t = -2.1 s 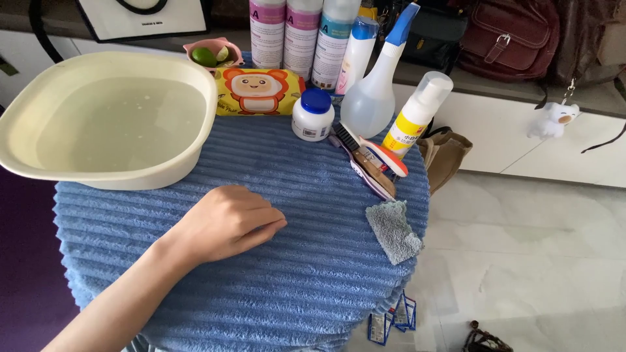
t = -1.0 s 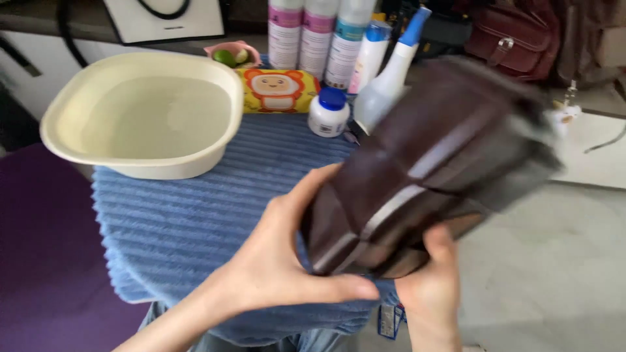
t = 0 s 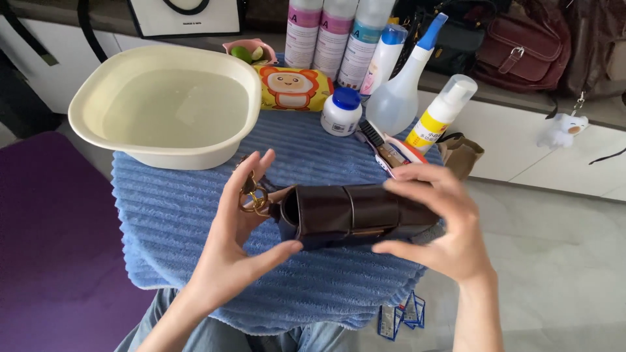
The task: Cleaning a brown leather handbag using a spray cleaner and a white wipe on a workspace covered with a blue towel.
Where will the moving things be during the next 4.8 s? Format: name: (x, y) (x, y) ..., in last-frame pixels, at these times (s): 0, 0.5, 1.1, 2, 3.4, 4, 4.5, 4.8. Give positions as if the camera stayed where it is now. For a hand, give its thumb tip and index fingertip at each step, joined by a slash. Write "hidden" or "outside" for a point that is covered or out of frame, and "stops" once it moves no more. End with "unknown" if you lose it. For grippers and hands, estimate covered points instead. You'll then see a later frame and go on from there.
brown leather handbag: (354, 215) (352, 205) (319, 221) (326, 232) (350, 254) (328, 232) stops
left hand: (296, 244)/(256, 156) (240, 238)/(222, 181) (277, 226)/(259, 179) (270, 240)/(262, 180) (288, 283)/(257, 189) (273, 211)/(263, 181) (245, 222)/(232, 188) (262, 230)/(260, 191)
right hand: (373, 244)/(387, 183) (384, 218)/(401, 167) (374, 199)/(372, 167) (375, 165)/(356, 162) (447, 94)/(466, 39) (343, 137)/(326, 115) (334, 149)/(321, 138) (337, 128)/(324, 117)

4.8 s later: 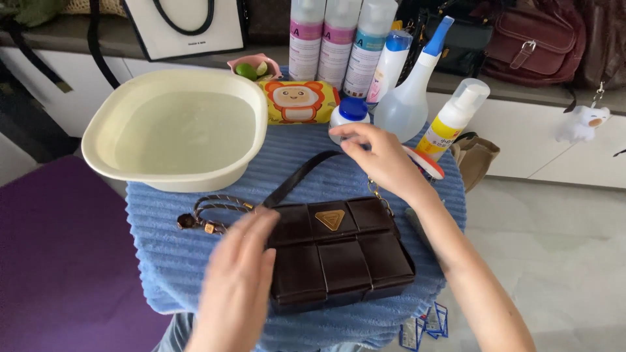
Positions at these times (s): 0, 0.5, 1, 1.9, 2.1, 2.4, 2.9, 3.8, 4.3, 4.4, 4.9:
white wipe: hidden hidden hidden hidden hidden hidden hidden hidden (303, 75) (305, 60) (302, 177)
left hand: (274, 255)/(269, 215) (262, 255)/(267, 222) (263, 251)/(267, 222) (261, 249)/(265, 221) (261, 250)/(265, 221) (260, 251)/(265, 222) (261, 251)/(266, 221) (260, 252)/(265, 222) (262, 252)/(265, 222) (261, 253)/(265, 222) (264, 226)/(256, 171)
right hand: (344, 144)/(330, 132) (316, 92)/(310, 91) (297, 107)/(290, 97) (296, 98)/(296, 98) (295, 94)/(291, 84) (300, 92)/(295, 86) (296, 89)/(297, 77) (306, 89)/(299, 87) (309, 50)/(310, 51) (321, 26)/(318, 33) (308, 100)/(299, 106)

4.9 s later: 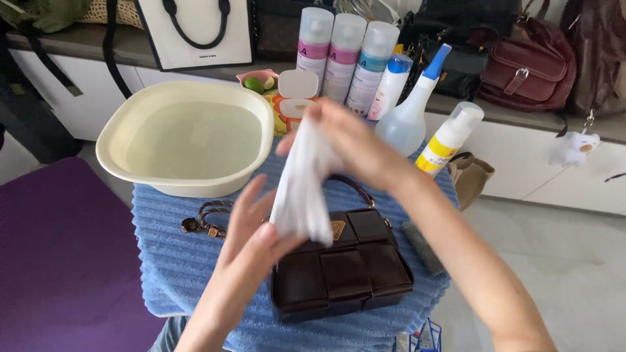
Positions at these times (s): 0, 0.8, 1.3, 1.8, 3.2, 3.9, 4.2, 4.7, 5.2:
white wipe: (305, 186) (188, 255) (193, 258) (210, 252) (376, 253) (367, 264) (355, 253) (352, 257) (394, 281)
yellow wet wipe pack with flip lid: (291, 112) (293, 113) (297, 116) (306, 120) stops
left hand: (269, 229)/(263, 177) (186, 235)/(203, 265) (198, 240)/(206, 265) (230, 221)/(235, 233) (319, 235)/(298, 271) (351, 248)/(349, 240) (332, 232)/(331, 227) (327, 230)/(317, 215) (316, 255)/(317, 303)
right hand: (314, 114)/(305, 119) (309, 101)/(297, 80) (308, 135)/(294, 120) (314, 146)/(299, 122) (435, 203)/(413, 201) (450, 219)/(370, 211) (410, 267)/(395, 204) (388, 248)/(397, 190) (460, 266)/(494, 270)

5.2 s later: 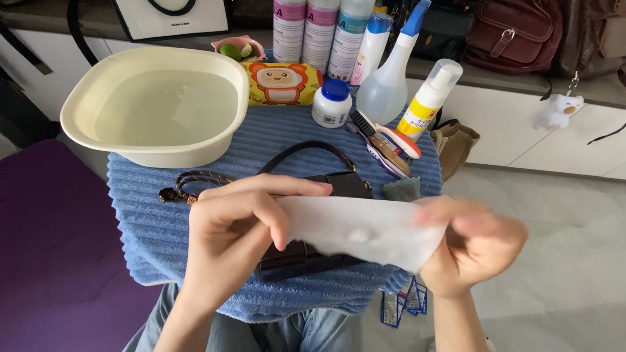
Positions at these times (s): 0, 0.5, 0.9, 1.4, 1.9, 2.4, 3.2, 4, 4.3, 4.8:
white wipe: (360, 230) (347, 206) (335, 203) (333, 212) (367, 206) (347, 193) (309, 137) (301, 139) (299, 137) (279, 117)
clear spray bottle with blue trigger: (386, 82) (386, 82) (386, 82) (386, 82) (386, 82) (386, 82) (383, 78) (370, 83) (378, 57) (405, 134)
left hand: (281, 206)/(280, 250) (295, 170)/(322, 180) (296, 160)/(339, 176) (325, 211)/(330, 158) (310, 183)/(324, 151) (343, 194)/(364, 179) (306, 128)/(329, 121) (298, 132)/(316, 122) (293, 135)/(314, 118) (262, 131)/(283, 87)
right hand: (428, 216)/(458, 215) (416, 191)/(418, 151) (378, 189)/(371, 171) (366, 211)/(363, 191) (380, 182)/(372, 167) (352, 165)/(342, 135) (373, 51)/(426, 32) (378, 31)/(389, 20) (389, 7)/outside (357, 98)/(344, 86)

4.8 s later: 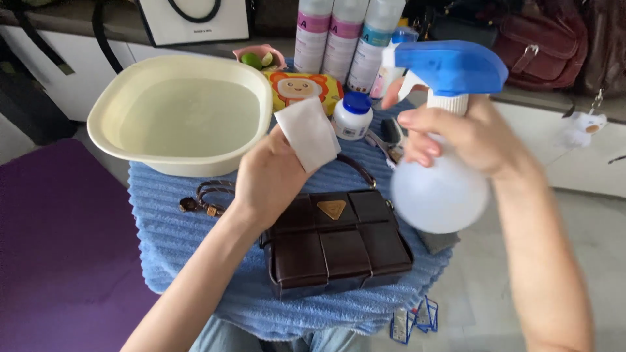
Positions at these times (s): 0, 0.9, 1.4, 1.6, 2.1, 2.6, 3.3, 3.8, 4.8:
white wipe: (308, 135) (316, 143) (318, 146) (322, 152) (300, 166) (297, 166) (295, 168) (291, 172) (344, 168)
clear spray bottle with blue trigger: (442, 161) (438, 196) (441, 198) (446, 199) (442, 212) (435, 215) (426, 92) (405, 84) (420, 104)
left hand: (291, 150)/(312, 105) (280, 147)/(326, 112) (297, 150)/(328, 118) (307, 160)/(321, 123) (303, 133)/(323, 134) (296, 129)/(328, 127) (307, 143)/(307, 152) (302, 148)/(298, 153) (336, 160)/(330, 140)
right hand: (396, 123)/(382, 109) (374, 170)/(364, 169) (384, 168)/(372, 164) (395, 168)/(381, 161) (382, 192)/(373, 189) (375, 202)/(365, 199) (436, 0)/(440, 43) (396, 23)/(414, 8) (350, 133)/(352, 117)

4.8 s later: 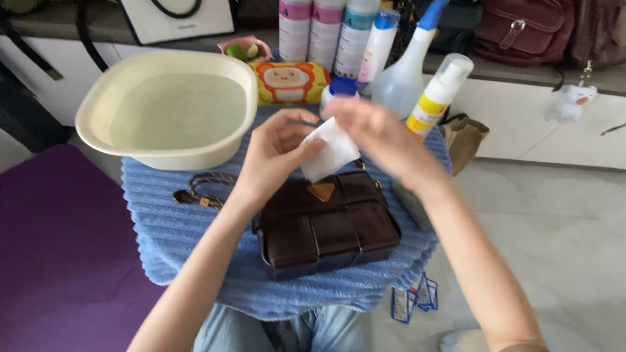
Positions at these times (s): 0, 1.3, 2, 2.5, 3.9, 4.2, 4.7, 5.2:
white wipe: (330, 150) (279, 225) (373, 239) (348, 215) (385, 278) (378, 280) (384, 283) (353, 283)
left hand: (321, 141)/(315, 123) (250, 244)/(253, 208) (270, 249)/(254, 207) (271, 251)/(258, 209) (384, 310)/(373, 282) (374, 309)/(366, 278) (373, 311)/(373, 287) (337, 282)/(347, 286)
right hand: (331, 113)/(335, 99) (278, 266)/(264, 243) (398, 236)/(377, 215) (343, 244)/(330, 232) (398, 288)/(402, 240) (402, 310)/(406, 237) (399, 303)/(411, 300) (380, 299)/(374, 292)

